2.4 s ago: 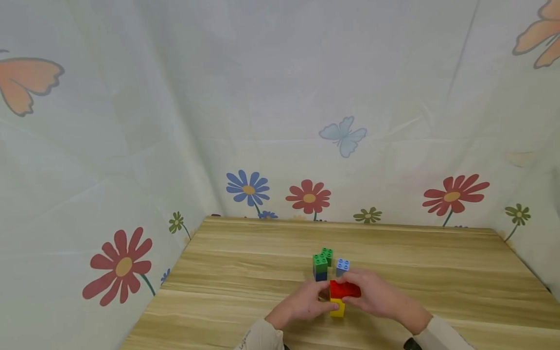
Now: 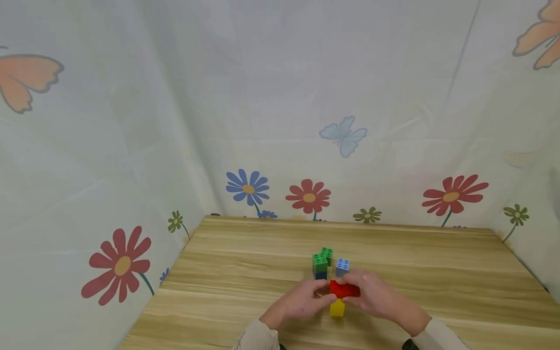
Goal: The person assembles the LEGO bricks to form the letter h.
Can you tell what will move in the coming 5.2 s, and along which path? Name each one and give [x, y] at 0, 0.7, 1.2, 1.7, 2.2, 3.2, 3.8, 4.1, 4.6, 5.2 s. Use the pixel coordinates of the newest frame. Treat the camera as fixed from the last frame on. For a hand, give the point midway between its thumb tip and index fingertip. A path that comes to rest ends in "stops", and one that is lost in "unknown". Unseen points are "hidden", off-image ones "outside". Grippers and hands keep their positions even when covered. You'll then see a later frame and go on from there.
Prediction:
long red LEGO brick: [345, 290] [344, 289] [345, 289] [341, 287] [339, 290] [332, 290] stops
yellow LEGO block: [337, 308] [336, 307] [337, 308] [333, 306] [331, 307] [324, 308] stops
green and dark blue LEGO stack: [320, 267] [320, 267] [320, 267] [320, 267] [320, 267] [320, 267] [320, 267] [322, 268] [331, 271] [346, 284]
right hand: [331, 290] [332, 289] [331, 288] [332, 285] [333, 272] [320, 259] [314, 258] [315, 263] [324, 269] [336, 278]

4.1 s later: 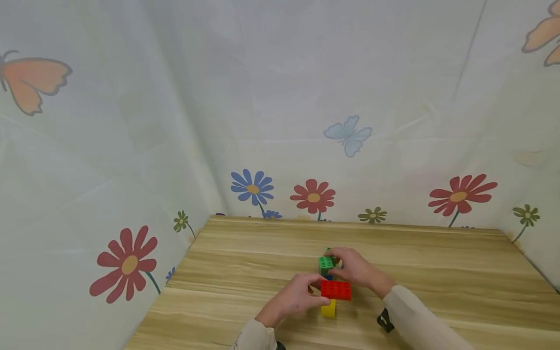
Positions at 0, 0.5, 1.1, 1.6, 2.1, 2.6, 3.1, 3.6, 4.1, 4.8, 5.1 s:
green and dark blue LEGO stack: [326, 268] [336, 272] [351, 285] [360, 292] [361, 298] [360, 301] stops
left hand: [325, 289] [325, 290] [327, 288] [328, 288] [334, 285] [337, 289] [340, 286] [341, 285] [343, 285] stops
right hand: [319, 263] [329, 269] [341, 278] [349, 284] [351, 289] [350, 293] stops

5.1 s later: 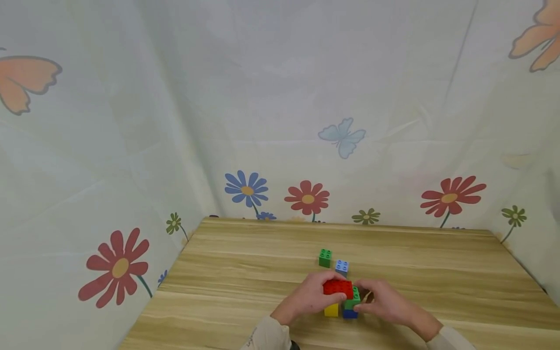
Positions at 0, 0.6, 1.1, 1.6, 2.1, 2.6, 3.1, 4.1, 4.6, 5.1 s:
right hand: [342, 296] [342, 296] [342, 296] [342, 296] [342, 295] [344, 296] [351, 282] [336, 265] stops

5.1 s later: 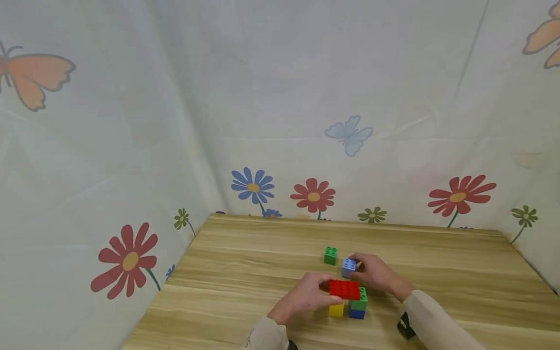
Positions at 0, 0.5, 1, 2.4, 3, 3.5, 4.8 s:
light blue LEGO brick: [349, 267] [354, 266] [355, 265] [346, 277] [340, 279] stops
right hand: [341, 266] [345, 264] [346, 264] [336, 275] [331, 278] stops

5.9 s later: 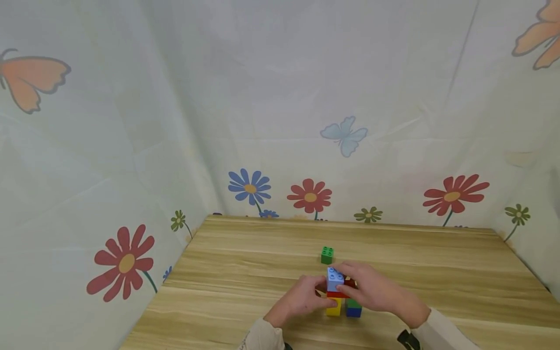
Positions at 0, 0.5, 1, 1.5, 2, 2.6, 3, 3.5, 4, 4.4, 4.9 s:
long red LEGO brick: [341, 293] [341, 293] [341, 293] [342, 292] [343, 291] [344, 287] [344, 287] [338, 289] [330, 286] stops
yellow LEGO block: [333, 308] [333, 308] [334, 308] [334, 308] [334, 308] [334, 308] [334, 308] [328, 307] [321, 304] stops
green and dark blue LEGO stack: [353, 307] [354, 307] [354, 306] [354, 307] [354, 307] [354, 307] [354, 307] [349, 302] [341, 298] stops
light blue LEGO brick: [335, 279] [335, 279] [334, 280] [335, 280] [335, 281] [335, 281] [335, 280] [329, 279] [320, 276] stops
left hand: [331, 290] [331, 291] [332, 290] [332, 291] [332, 291] [332, 291] [332, 291] [327, 289] [319, 286] stops
right hand: [324, 278] [325, 280] [325, 279] [325, 279] [325, 279] [325, 278] [325, 277] [332, 263] [335, 255] [332, 253] [325, 251]

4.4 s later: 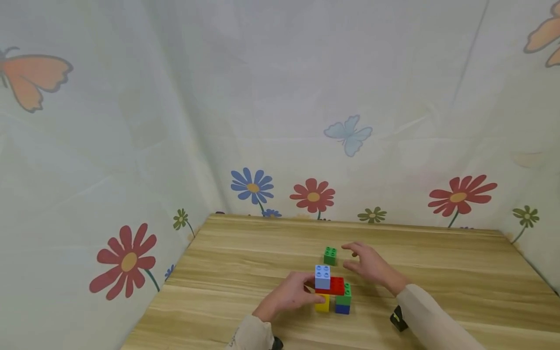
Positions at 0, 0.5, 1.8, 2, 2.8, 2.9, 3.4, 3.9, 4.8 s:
right hand: [335, 253] [328, 251] [327, 253] [329, 252] [332, 250] [331, 249] [326, 250] [320, 253] [317, 262]

